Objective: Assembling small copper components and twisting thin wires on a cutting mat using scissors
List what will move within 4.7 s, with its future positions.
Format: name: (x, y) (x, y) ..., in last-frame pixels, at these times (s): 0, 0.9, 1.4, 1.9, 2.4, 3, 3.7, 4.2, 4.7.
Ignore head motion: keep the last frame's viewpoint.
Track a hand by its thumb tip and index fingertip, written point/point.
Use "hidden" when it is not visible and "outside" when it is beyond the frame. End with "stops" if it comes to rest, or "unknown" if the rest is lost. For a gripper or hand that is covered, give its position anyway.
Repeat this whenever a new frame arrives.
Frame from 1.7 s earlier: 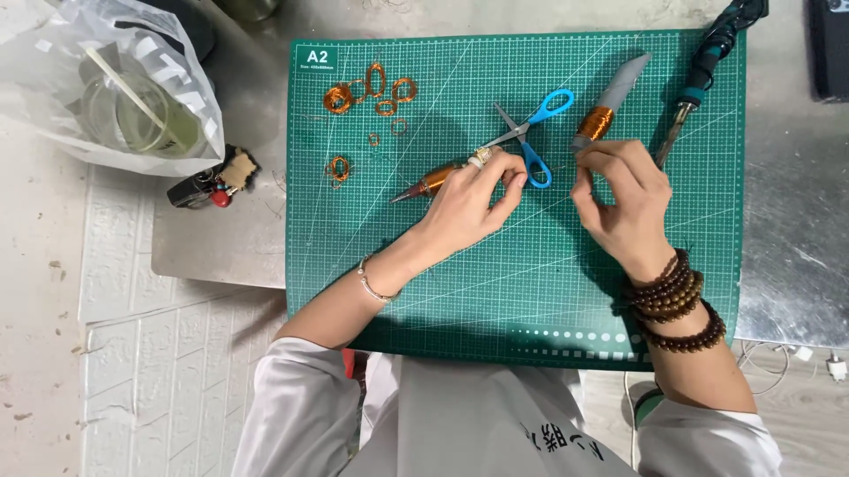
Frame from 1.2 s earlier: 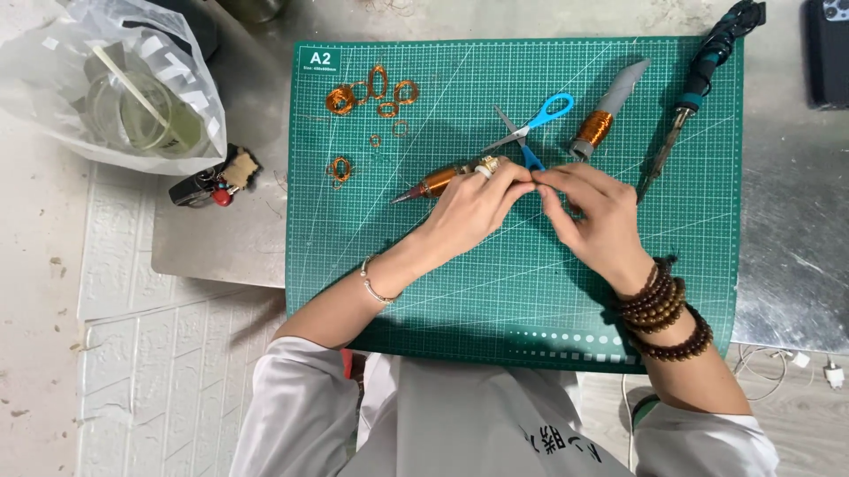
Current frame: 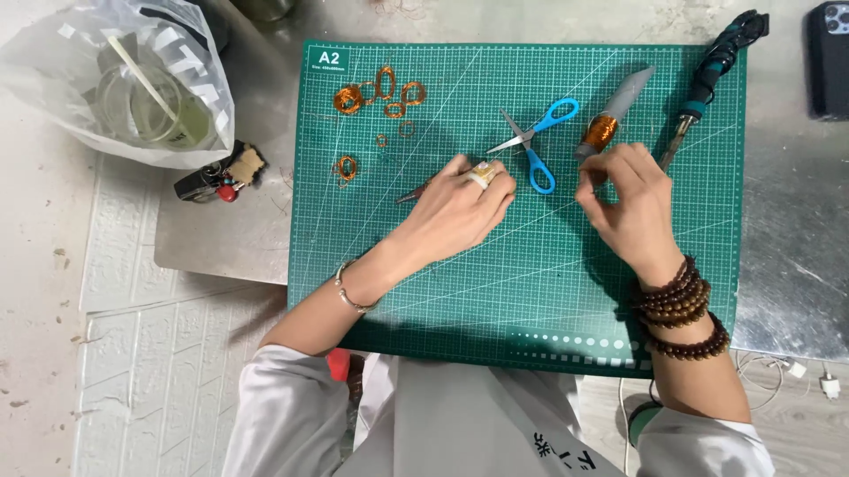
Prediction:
thin copper wire strand: (549, 174) (535, 165) (522, 174) (505, 178) (495, 192) (483, 190) (469, 191) (464, 193) (456, 187)
left hand: (506, 195)/(508, 195) (426, 181)/(423, 172) (386, 206)/(377, 204) (350, 186)/(340, 182) (335, 178)/(328, 175) (313, 174)/(309, 178) (277, 175)/(270, 182) (261, 165)/(254, 176) (249, 158)/(245, 169)
right hand: (581, 170)/(580, 173) (627, 145)/(625, 153) (631, 140)/(625, 151) (599, 160)/(599, 170) (594, 180)/(596, 182) (599, 176)/(599, 181) (566, 194)/(567, 197) (548, 198)/(559, 192) (543, 187)/(563, 187)

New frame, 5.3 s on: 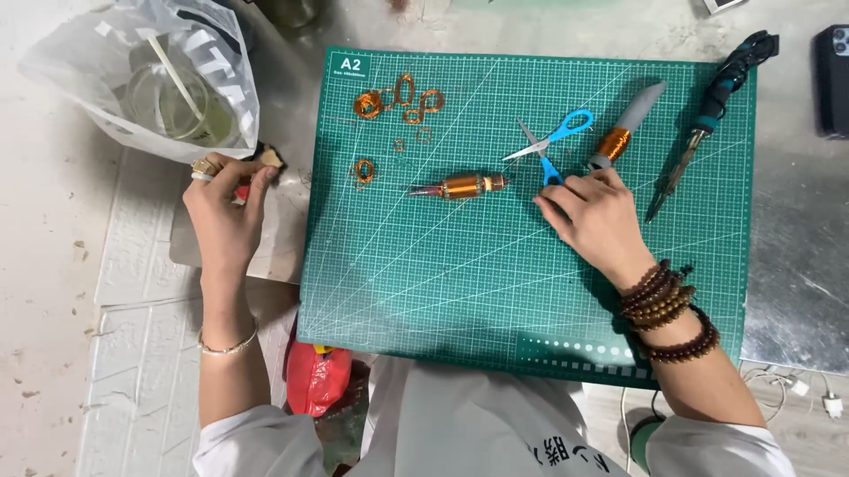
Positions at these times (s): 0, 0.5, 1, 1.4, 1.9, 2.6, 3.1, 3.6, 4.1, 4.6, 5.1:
thin copper wire strand: (451, 193) (520, 193) (530, 192) (533, 196) (538, 194) (544, 186) (541, 188) (541, 188) (539, 188) (538, 190) (538, 180)
pointed metal spindle wound with copper wire: (460, 186) (460, 186) (460, 186) (436, 174) (451, 163) stops
left hand: (275, 163)/(268, 170) (286, 178)/(292, 165) (494, 173)/(501, 172) (516, 187)/(514, 179) (522, 185)/(523, 183) (516, 189)/(516, 185) (539, 198)/(535, 186) (535, 191)/(534, 184) (534, 190)/(535, 182) (532, 189)/(530, 187) (527, 187)/(526, 186)
right hand: (538, 195)/(545, 197) (535, 194)/(537, 190) (539, 195)/(540, 191) (541, 195)/(544, 195) (546, 196)/(547, 200) (557, 191)/(554, 193) (550, 189)/(536, 188) (549, 188)/(552, 188) (542, 196)/(543, 193) (541, 195)/(537, 193) (553, 183)/(538, 182)

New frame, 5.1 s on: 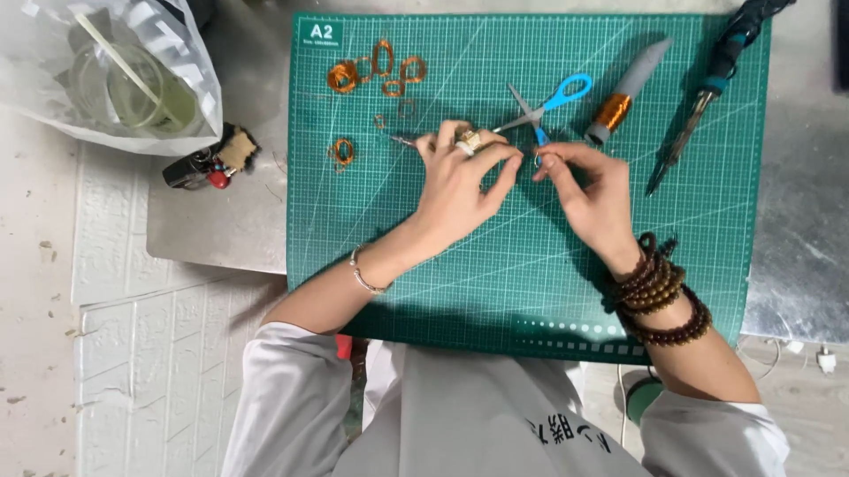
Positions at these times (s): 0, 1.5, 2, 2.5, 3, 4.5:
right hand: (547, 156)/(531, 156) (531, 159)/(530, 161) (537, 160)/(538, 164) (533, 164)/(533, 168) (543, 162)/(546, 172) (533, 170)/(528, 175)

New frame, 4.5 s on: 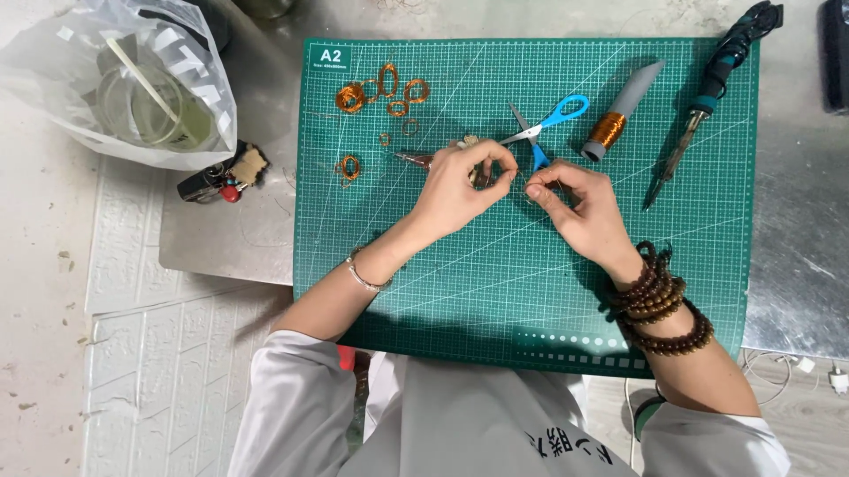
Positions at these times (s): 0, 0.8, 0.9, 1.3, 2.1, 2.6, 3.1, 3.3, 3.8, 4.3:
thin copper wire strand: (523, 182) (538, 167) (540, 172) (539, 173) (551, 175) (560, 168) (578, 135) (574, 141) (590, 148) (584, 151)
gray tube wound with copper wire: (622, 110) (622, 110) (622, 110) (622, 110) (622, 110) (622, 110) (641, 110) stops
left hand: (509, 177)/(515, 169) (505, 168)/(508, 166) (510, 173)/(516, 167) (506, 158)/(516, 167) (544, 175)/(551, 174) (539, 165)/(546, 162) (504, 125)/(509, 124) (514, 132)/(521, 132) (533, 169)/(543, 169) (543, 162)/(553, 162)
right hand: (530, 185)/(525, 189) (559, 163)/(553, 170) (552, 169)/(544, 175) (558, 172)/(549, 176) (544, 172)/(540, 179) (565, 160)/(559, 174) (638, 159)/(632, 168) (609, 176)/(604, 190) (675, 132)/(663, 130) (641, 136)/(629, 134)

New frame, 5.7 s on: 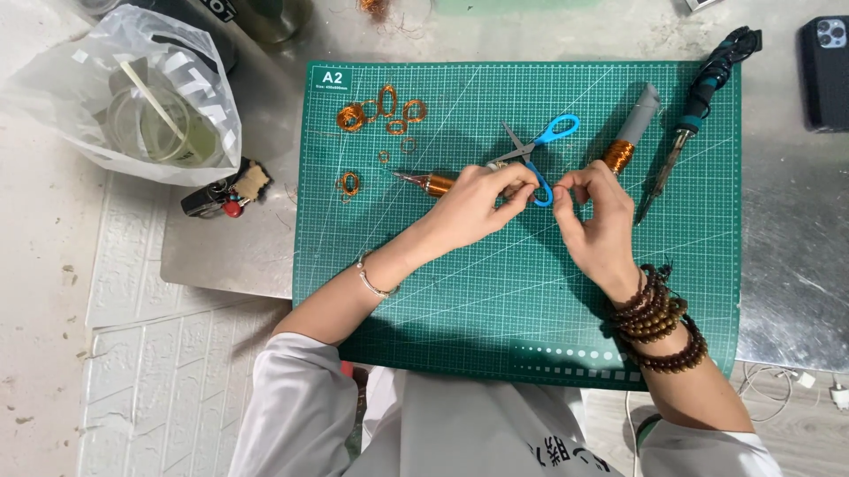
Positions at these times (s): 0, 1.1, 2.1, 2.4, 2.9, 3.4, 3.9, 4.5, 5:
left hand: (529, 194)/(537, 194) (533, 192)/(538, 185) (535, 194)/(534, 198) (527, 210)/(525, 212) (518, 195)/(515, 198) (516, 189)/(522, 190) (524, 187)/(533, 185) stops
right hand: (562, 185)/(559, 189) (550, 188)/(549, 190) (540, 192)/(540, 193) (546, 199)/(545, 199) (551, 193)/(551, 197) (549, 197)/(544, 198) (556, 201)/(550, 202) (557, 197)/(553, 193) (548, 197)/(544, 190)

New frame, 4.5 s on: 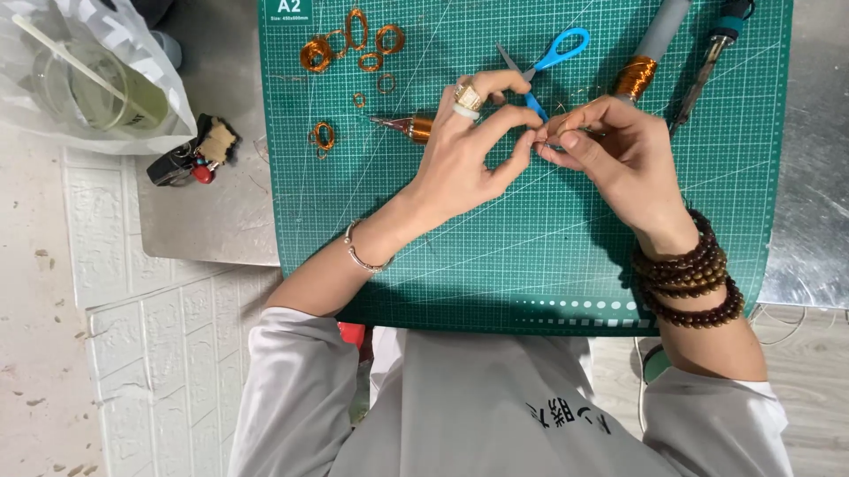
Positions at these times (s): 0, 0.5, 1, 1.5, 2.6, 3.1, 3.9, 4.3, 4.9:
left hand: (530, 133)/(533, 128) (538, 130)/(533, 130) (537, 134)/(536, 135) (534, 130)/(534, 127) (535, 148)/(533, 137) (531, 143)/(536, 145) (533, 151)/(539, 159) (545, 168)/(533, 164) (538, 165)/(534, 166)
right hand: (563, 136)/(558, 131) (553, 137)/(547, 128) (543, 147)/(544, 141) (550, 147)/(542, 145) (556, 140)/(560, 130) (546, 141)/(543, 136) (541, 153)/(543, 156) (542, 143)/(541, 150) (575, 121)/(565, 135)

